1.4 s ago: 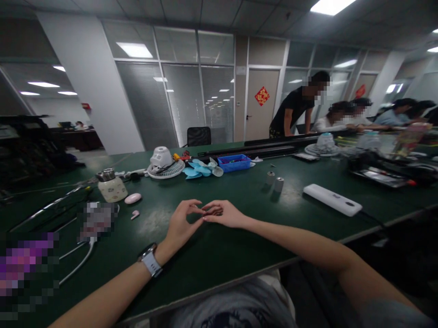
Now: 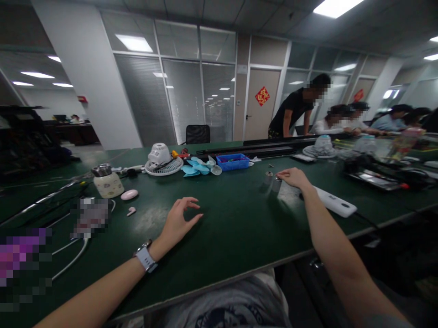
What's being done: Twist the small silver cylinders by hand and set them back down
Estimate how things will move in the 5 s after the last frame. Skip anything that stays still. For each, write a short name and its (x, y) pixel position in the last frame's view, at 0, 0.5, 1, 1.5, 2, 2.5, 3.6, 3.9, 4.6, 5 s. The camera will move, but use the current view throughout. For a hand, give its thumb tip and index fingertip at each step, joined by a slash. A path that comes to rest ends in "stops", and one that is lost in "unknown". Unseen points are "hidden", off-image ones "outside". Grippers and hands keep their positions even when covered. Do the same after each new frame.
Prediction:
smaller silver cylinder: (269, 178) (269, 178) (269, 178) (269, 178) (266, 175) (214, 196) (205, 207) (206, 208) (247, 181) (260, 177)
left hand: (200, 214)/(197, 201) (200, 215)/(197, 203) (199, 216)/(198, 205) (199, 216)/(199, 209) (199, 216)/(200, 209) (201, 209)/(198, 198) (198, 211)/(195, 202) (199, 212)/(197, 202) (186, 208)/(190, 210) (186, 211)/(191, 213)
right hand: (278, 175)/(277, 176) (277, 178)/(277, 178) (276, 184)/(275, 178) (263, 175)/(271, 168) (262, 175)/(265, 174) (209, 205)/(209, 191) (202, 219)/(201, 203) (203, 219)/(202, 204) (242, 183)/(244, 177) (256, 177)/(259, 174)

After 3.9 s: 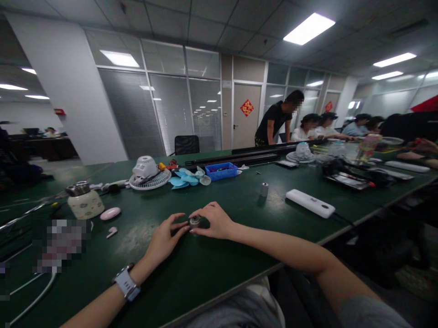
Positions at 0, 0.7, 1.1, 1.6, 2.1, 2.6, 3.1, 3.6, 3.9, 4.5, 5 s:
smaller silver cylinder: (194, 221) (235, 190) (248, 185) stops
tiny dark metal nut: hidden (186, 230) (186, 230) (186, 230) (186, 230) (186, 230) (217, 198) (238, 177) (247, 181) (248, 181) hidden
left hand: (188, 227)/(186, 216) (174, 224)/(179, 225) (173, 227)/(179, 228) (171, 225)/(176, 226) (170, 224)/(174, 226) (170, 224)/(174, 226) (163, 221)/(159, 211) (166, 222)/(163, 213) (166, 222)/(164, 214) (168, 222)/(167, 216) (168, 223)/(168, 217)
right hand: (191, 234)/(190, 218) (231, 192)/(233, 186) (245, 185)/(248, 182) (211, 206)/(208, 196) (194, 231)/(186, 220) (189, 226)/(181, 218) (189, 233)/(181, 225) (239, 179)/(239, 178) (249, 179)/(249, 179) (249, 180)/(249, 180) (253, 182)/(257, 174)

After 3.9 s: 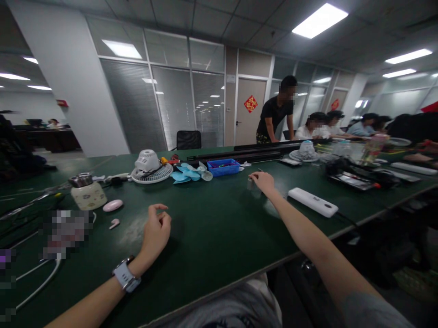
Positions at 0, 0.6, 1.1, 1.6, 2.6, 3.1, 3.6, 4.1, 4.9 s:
larger silver cylinder: (267, 188) (267, 188) (267, 188) (256, 186) (192, 218) (192, 216) (227, 200) (259, 187) (262, 191)
left hand: (168, 215)/(166, 208) (170, 216)/(169, 210) (170, 217)/(170, 211) (173, 217)/(174, 212) (190, 210)/(184, 201) (187, 225)/(183, 214) (177, 213)/(176, 210) (178, 211)/(176, 212) (175, 209)/(169, 208)
right hand: (251, 176)/(251, 177) (251, 177)/(251, 177) (256, 180)/(259, 171) (254, 197)/(253, 192) (186, 232)/(186, 207) (189, 229)/(189, 210) (226, 209)/(221, 200) (261, 196)/(255, 191) (190, 225)/(182, 220)

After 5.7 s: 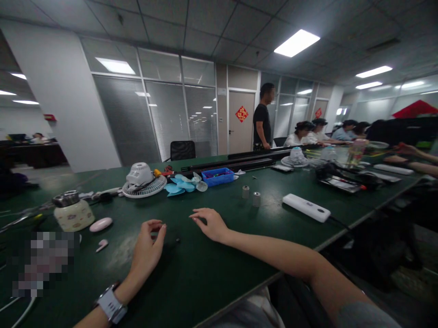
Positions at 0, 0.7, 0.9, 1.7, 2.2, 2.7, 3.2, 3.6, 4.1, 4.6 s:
smaller silver cylinder: (246, 192) (246, 192) (246, 192) (246, 192) (246, 192) (246, 192) (246, 192) (244, 191) (241, 190) (190, 226)
tiny dark metal nut: (178, 241) (178, 241) (178, 241) (247, 191) (255, 192) (255, 194) hidden hidden hidden hidden
left hand: (166, 225)/(160, 222) (161, 224)/(158, 221) (160, 224)/(157, 222) (165, 225)/(159, 224) (165, 226)/(160, 224) (166, 226)/(160, 225) (167, 227)/(161, 224) (167, 228)/(161, 224) (168, 227)/(162, 224) (183, 229)/(177, 219)
right hand: (193, 220)/(189, 216) (193, 221)/(186, 219) (187, 231)/(182, 223) (249, 191)/(250, 190) (255, 191)/(258, 189) (256, 192)/(258, 190) (252, 189)/(257, 186) (240, 190)/(242, 186) (237, 193)/(239, 189) (189, 237)/(183, 217)

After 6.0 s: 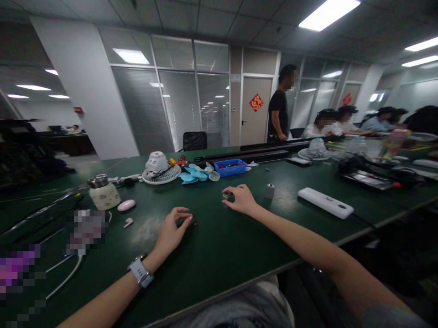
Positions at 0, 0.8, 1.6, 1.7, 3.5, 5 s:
larger silver cylinder: (270, 191) (270, 191) (270, 191) (270, 191) hidden (203, 217)
smaller silver cylinder: (230, 197) (257, 185) stops
left hand: (192, 217)/(188, 211) (186, 214)/(180, 209) (184, 212)/(175, 208) (184, 212)/(175, 208) (190, 216)/(181, 210) (198, 224)/(196, 210)
right hand: (223, 202)/(223, 193) (208, 215)/(202, 204) (196, 230)/(192, 227) (198, 226)/(196, 226) unknown

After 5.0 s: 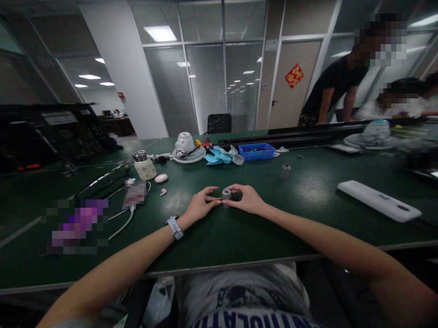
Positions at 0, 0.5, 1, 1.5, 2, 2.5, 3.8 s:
larger silver cylinder: (227, 195) (265, 181) (299, 178) stops
tiny dark metal nut: hidden (217, 200) (217, 200) (251, 180) (282, 162) (299, 173) hidden
left hand: (221, 202)/(219, 189) (214, 191)/(215, 189) (215, 191)/(214, 191) (206, 186)/(204, 186) (207, 186)/(205, 186) stops
right hand: (224, 203)/(224, 192) (262, 190)/(262, 181) (292, 177)/(299, 171) (221, 209)/(211, 206) (284, 163)/(281, 159) (299, 172)/(296, 168) (282, 171)/(288, 166)

